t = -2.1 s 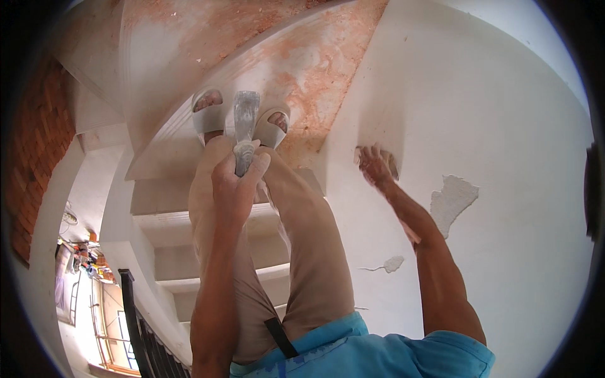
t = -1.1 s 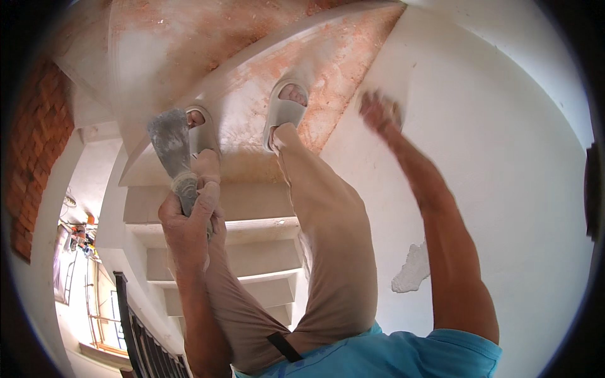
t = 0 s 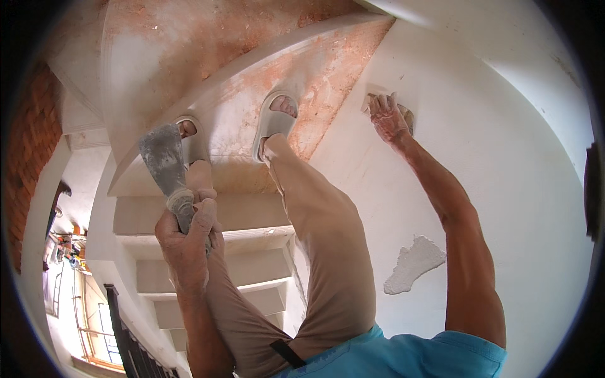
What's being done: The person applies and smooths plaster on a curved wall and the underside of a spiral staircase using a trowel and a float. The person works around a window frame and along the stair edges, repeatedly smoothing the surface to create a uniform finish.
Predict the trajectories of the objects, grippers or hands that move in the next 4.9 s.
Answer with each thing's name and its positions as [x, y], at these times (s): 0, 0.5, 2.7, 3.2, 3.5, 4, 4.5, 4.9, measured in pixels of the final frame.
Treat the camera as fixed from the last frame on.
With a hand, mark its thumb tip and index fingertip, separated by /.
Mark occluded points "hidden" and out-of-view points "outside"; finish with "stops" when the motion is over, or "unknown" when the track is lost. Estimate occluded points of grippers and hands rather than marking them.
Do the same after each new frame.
metal putty knife: [174, 181] [177, 180] [179, 183] [174, 187] [174, 184] [160, 194] [170, 188] [168, 200]
wooden sanding float: [389, 112] [409, 110] [394, 97] [381, 125] [376, 172] [363, 169] [391, 159] [399, 162]
left hand: [206, 202]/[206, 201] [210, 200]/[209, 198] [215, 205]/[212, 202] [209, 204]/[200, 190] [204, 204]/[197, 190] [193, 209]/[190, 202] [191, 209]/[190, 202] [192, 218]/[188, 203]
right hand: [389, 112]/[384, 96] [419, 102]/[407, 87] [376, 96]/[377, 86] [381, 123]/[370, 115] [362, 180]/[358, 169] [356, 173]/[349, 159] [376, 167]/[373, 149] [385, 174]/[378, 158]

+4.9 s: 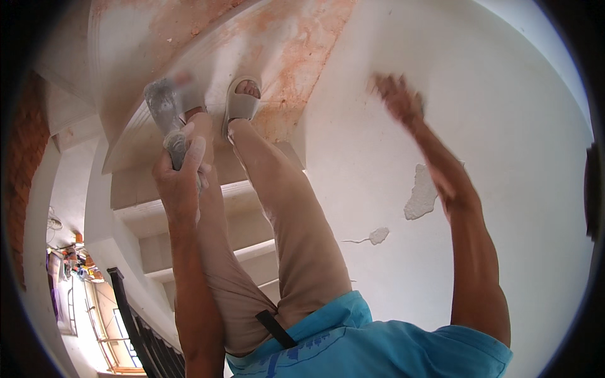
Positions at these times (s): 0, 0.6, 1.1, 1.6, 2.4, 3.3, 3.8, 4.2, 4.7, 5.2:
metal putty knife: [171, 128] [175, 129] [168, 134] [163, 129] [152, 144] [167, 122] [184, 119] [160, 139] [85, 218] [106, 231]
wooden sanding float: [398, 95] [376, 85] [341, 134] [325, 155] [316, 146] [313, 158] [324, 149] [339, 213] [467, 77] [421, 136]
left hand: [199, 141]/[193, 131] [206, 145]/[197, 134] [206, 149]/[197, 142] [205, 153]/[193, 135] [202, 163]/[182, 137] [214, 147]/[197, 127] [222, 141]/[207, 125] [195, 151]/[185, 136] [122, 221]/[109, 197] [126, 236]/[121, 228]
right hand: [386, 107]/[377, 93] [368, 93]/[361, 77] [331, 137]/[329, 126] [315, 161]/[313, 148] [305, 151]/[306, 146] [306, 166]/[303, 157] [313, 154]/[310, 140] [327, 219]/[326, 209] [453, 71]/[453, 56] [418, 134]/[420, 118]

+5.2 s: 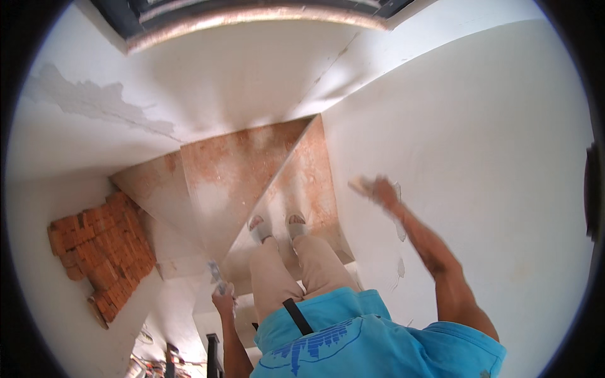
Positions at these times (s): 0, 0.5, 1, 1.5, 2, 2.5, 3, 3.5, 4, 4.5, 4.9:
metal putty knife: [218, 281] [211, 267] [243, 212] [177, 10] outside hidden hidden hidden outside outside outside
wooden sanding float: [371, 190] [369, 237] [379, 209] [372, 202] [373, 248] [343, 276] [313, 279] [327, 279] [312, 257] [302, 245] [310, 239]
left hand: [230, 284]/[227, 283] [222, 277]/[221, 278] [254, 225]/[250, 224] [208, 14]/[221, 32] outside outside outside outside outside outside outside
right hand: [366, 190]/[364, 182] [371, 229]/[362, 231] [388, 203]/[377, 200] [381, 195]/[369, 192] [385, 242]/[374, 232] [355, 278]/[347, 272] [320, 287]/[317, 278] [333, 285]/[334, 276] [321, 259]/[316, 247] [305, 258]/[299, 249] [319, 241]/[315, 233]

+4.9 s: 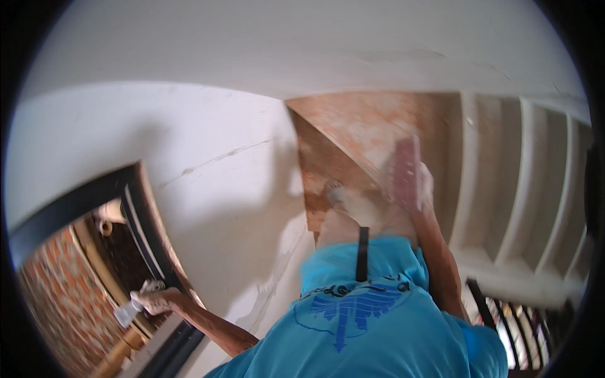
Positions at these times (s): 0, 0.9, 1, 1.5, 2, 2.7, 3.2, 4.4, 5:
metal putty knife: [135, 306] [151, 317] [152, 314] [155, 323] [205, 335] [217, 326] [210, 322] [179, 317] [163, 324]
wooden sanding float: [407, 173] [200, 231] [204, 216] [226, 205] [215, 284] [194, 261] [177, 217] [152, 176] [223, 236]
left hand: [133, 292]/[143, 286] [157, 303]/[165, 301] [156, 301]/[165, 301] [157, 312]/[165, 308] [216, 345]/[221, 334] [229, 338]/[230, 328] [223, 334]/[223, 323] [189, 328]/[195, 311] [171, 328]/[181, 318]
right hand: [414, 162]/[403, 163] [214, 240]/[200, 215] [214, 227]/[201, 204] [234, 208]/[206, 184] [235, 281]/[205, 282] [207, 257]/[181, 257] [189, 213]/[164, 210] [161, 180]/[146, 170] [229, 238]/[203, 220]

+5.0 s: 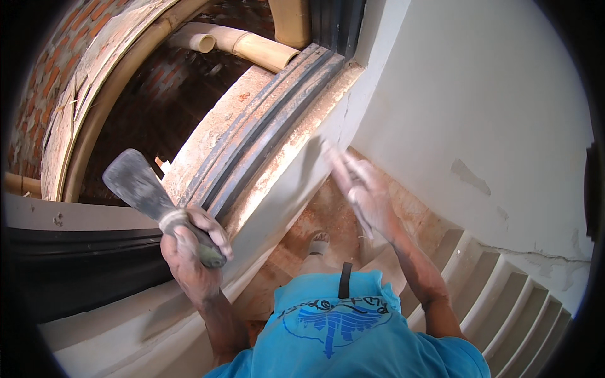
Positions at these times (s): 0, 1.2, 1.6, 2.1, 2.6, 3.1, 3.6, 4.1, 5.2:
metal putty knife: [161, 206] [164, 148] [164, 146] [167, 148] [169, 149] [166, 153] [172, 155] [178, 142] [171, 134]
wooden sanding float: [346, 184] [322, 143] [324, 141] [339, 117] [354, 82] [366, 57] [388, 29] outside hidden
left hand: [176, 224]/[205, 226] [175, 149]/[188, 172] [176, 150]/[190, 172] [180, 152]/[196, 176] [184, 157]/[201, 178] [189, 157]/[205, 174] [194, 168]/[203, 167] [201, 161]/[208, 168] [204, 164]/[204, 161]
right hand: [352, 191]/[342, 156] [324, 137]/[340, 125] [322, 133]/[340, 123] [340, 108]/[360, 101] [357, 81]/[375, 67] [371, 55]/[387, 41] [386, 28]/[406, 10] outside unknown

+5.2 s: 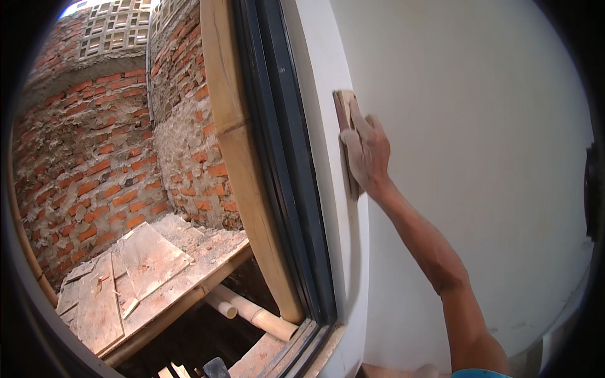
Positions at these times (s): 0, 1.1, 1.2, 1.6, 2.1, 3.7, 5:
metal putty knife: [216, 369] hidden hidden hidden hidden outside outside
wooden sanding float: [348, 142] [325, 36] [330, 22] [326, 7] outside [365, 274] [356, 294]
right hand: [345, 123]/[350, 101] [321, 18]/[323, 6] [323, 12]/[326, 3] outside outside [363, 280]/[372, 253] [360, 298]/[369, 276]

